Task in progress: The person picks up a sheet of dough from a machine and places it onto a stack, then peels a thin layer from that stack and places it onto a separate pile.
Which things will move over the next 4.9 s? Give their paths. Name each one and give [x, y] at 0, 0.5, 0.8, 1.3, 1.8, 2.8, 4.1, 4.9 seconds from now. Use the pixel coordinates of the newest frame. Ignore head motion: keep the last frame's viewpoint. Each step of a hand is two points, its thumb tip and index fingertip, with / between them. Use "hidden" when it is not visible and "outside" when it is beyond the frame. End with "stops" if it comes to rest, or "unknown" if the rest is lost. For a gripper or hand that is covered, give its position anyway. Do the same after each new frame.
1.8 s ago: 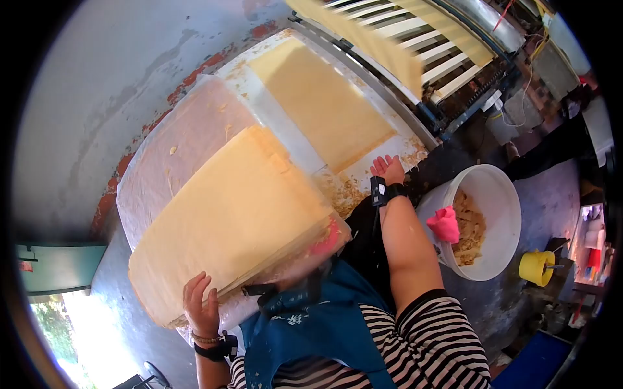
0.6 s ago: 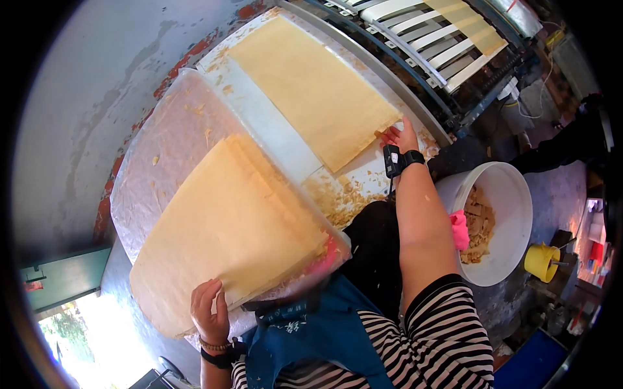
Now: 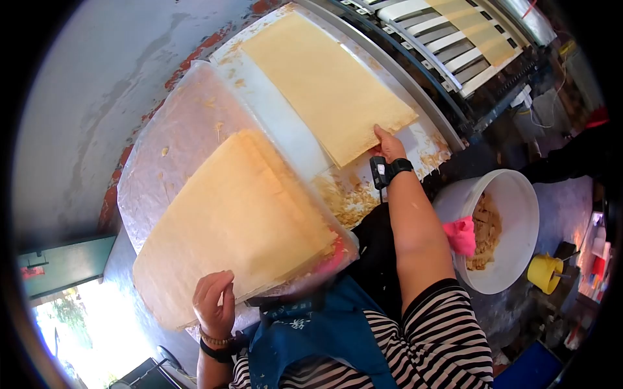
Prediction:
thin yellow dough sheet: [326, 88] [378, 208] [401, 211] [164, 154] [213, 243] [232, 222] stops
thin yellow dough sheet: [338, 163] [325, 288] [321, 252] [315, 201] [311, 163] [352, 151] [357, 157] [124, 248]
left hand: [228, 283]/[230, 277] [318, 261]/[319, 229] [384, 252]/[395, 229] [76, 299]/[75, 279] [160, 323]/[163, 317] [173, 327]/[182, 325] [193, 308]/[204, 308] [273, 322]/[276, 276]
right hand: [375, 125]/[371, 129] [438, 246]/[425, 228] [466, 270]/[451, 239] [399, 198]/[419, 174] [314, 200]/[313, 185] [412, 173]/[411, 182] [399, 170]/[393, 161] unknown

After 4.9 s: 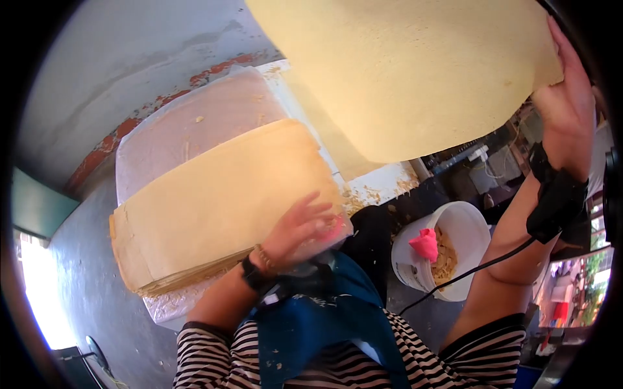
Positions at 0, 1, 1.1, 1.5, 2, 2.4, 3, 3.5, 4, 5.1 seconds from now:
thin yellow dough sheet: [409, 68] [348, 114] [297, 131] [234, 201] [231, 199] [237, 199] stops
thin yellow dough sheet: [331, 136] [331, 136] [331, 136] [331, 136] [331, 136] [331, 136] hidden hidden [348, 114] [293, 97]
thin yellow dough sheet: hidden hidden hidden [394, 87] [394, 87] [394, 87] [394, 87] [394, 87] [379, 90] [273, 99]
left hand: [320, 220]/[320, 195] [203, 195]/[201, 183] [149, 200]/[143, 183] [131, 211]/[116, 190] [231, 252]/[223, 222] [272, 237]/[271, 211] [278, 233]/[274, 210] [282, 228]/[277, 207] [276, 230]/[276, 206] [174, 76]/[189, 56]
right hand: [547, 31]/[528, 11] [520, 53]/[500, 39] [446, 105]/[436, 91] [311, 212]/[309, 216] [324, 213]/[320, 226] [332, 205]/[328, 217] [399, 174]/[389, 178] [391, 154]/[382, 162] [370, 151]/[366, 157] [416, 198]/[411, 198]

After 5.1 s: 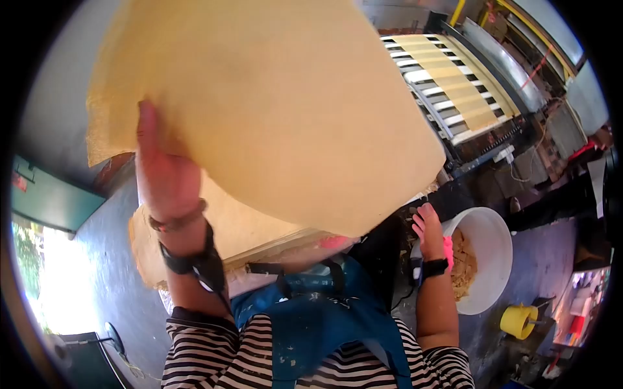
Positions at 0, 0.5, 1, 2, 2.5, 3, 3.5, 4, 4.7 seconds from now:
thin yellow dough sheet: [268, 112] [193, 224] [199, 220] [140, 254] [102, 278] stops
thin yellow dough sheet: [268, 107] [177, 229] [192, 220] [213, 215] [196, 225] [234, 163] [175, 146] [192, 187] [227, 209]
left hand: [143, 113]/[158, 89] [138, 260]/[139, 258] [142, 274]/[149, 276] [282, 223]/[280, 219] [168, 216]/[137, 181] [140, 186]/[141, 173] [33, 193]/[32, 169] [105, 239]/[108, 232] [149, 266]/[146, 260]
right hand: [428, 207]/[424, 205] [309, 166]/[312, 155] [315, 164]/[319, 160] [314, 201]/[311, 194] [248, 265]/[228, 255] [249, 270]/[241, 237] [227, 242]/[226, 239] [220, 120]/[228, 115] [265, 256]/[247, 240]

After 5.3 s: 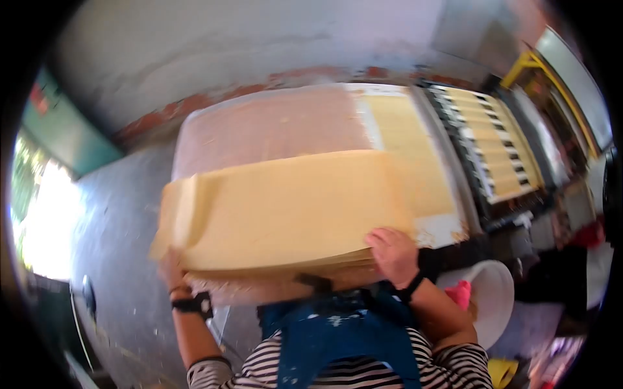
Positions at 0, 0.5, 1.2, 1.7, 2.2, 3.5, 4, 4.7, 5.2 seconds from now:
thin yellow dough sheet: [287, 209] [280, 216] [301, 212] [301, 212] [301, 212] [301, 212] [301, 212] hidden hidden
thin yellow dough sheet: [414, 151] [414, 151] [414, 151] hidden hidden [458, 219] [423, 134] [279, 214] hidden
thin yellow dough sheet: hidden [476, 148] [476, 148] [476, 148] [476, 148] [494, 212] [418, 128] [278, 212] [285, 214]
left hand: [169, 248]/[177, 253] [165, 248]/[166, 251] [296, 283]/[298, 276] [295, 256]/[297, 260] [314, 253]/[313, 257] [451, 241]/[467, 201] [402, 61]/[407, 53] [172, 243]/[174, 241] [183, 253]/[178, 267]
right hand: [377, 247]/[371, 238] [389, 253]/[376, 241] [394, 258]/[385, 248] [460, 236]/[452, 232] [453, 212]/[439, 218] [508, 236]/[503, 228] [476, 248]/[473, 244] [387, 206]/[390, 197] [391, 214]/[394, 208]

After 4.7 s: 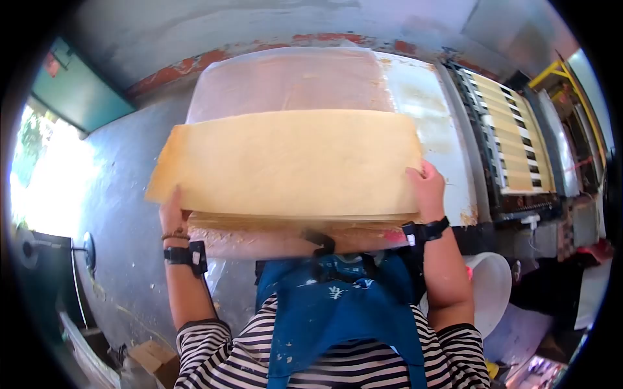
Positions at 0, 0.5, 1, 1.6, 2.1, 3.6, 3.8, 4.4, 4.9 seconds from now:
thin yellow dough sheet: [292, 165] hidden hidden [372, 211] [372, 211] hidden hidden hidden hidden
thin yellow dough sheet: [292, 162] [296, 163] [337, 161] [391, 97] [266, 93] [295, 173] stops
left hand: [177, 188]/[179, 186] [187, 197]/[180, 213] [312, 143]/[316, 126] outside [89, 105]/[93, 95] [99, 79]/[98, 71] [144, 82]/[148, 81] [255, 347]/[256, 347] [255, 346]/[252, 346]
right hand: [405, 170]/[409, 162] [411, 176]/[414, 170] [435, 230]/[426, 180] [307, 205]/[306, 188] [424, 75]/[418, 79] [412, 306]/[410, 309] [412, 304]/[410, 307] [415, 307]/[412, 310] [414, 312]/[411, 314]

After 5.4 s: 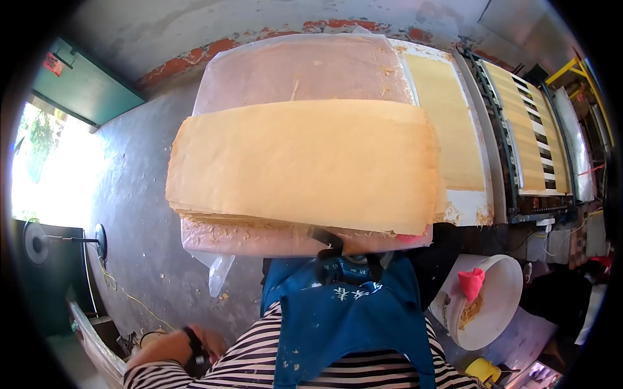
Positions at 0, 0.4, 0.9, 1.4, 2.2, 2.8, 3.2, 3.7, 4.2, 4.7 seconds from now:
pair of yellow dough sheets: [448, 122] [448, 122] [448, 122] [448, 122] [448, 122] [450, 127] [465, 139] [487, 166] [528, 217] [443, 81]
left hand: [227, 357]/[224, 357] [219, 314]/[215, 309] [262, 291]/[258, 288] [386, 222]/[408, 202] [402, 209]/[411, 194] [403, 200]/[413, 190] [225, 162]/[228, 152] [125, 65]/[131, 43] [535, 210]/[534, 199] outside
right hand: [424, 318]/[420, 320] [459, 253]/[454, 253] [488, 201]/[480, 198] [505, 203]/[499, 199] [490, 192]/[478, 199] [470, 172]/[467, 177] [491, 182]/[487, 180] [527, 211]/[524, 206] [548, 250]/[543, 232] [524, 231]/[519, 214]

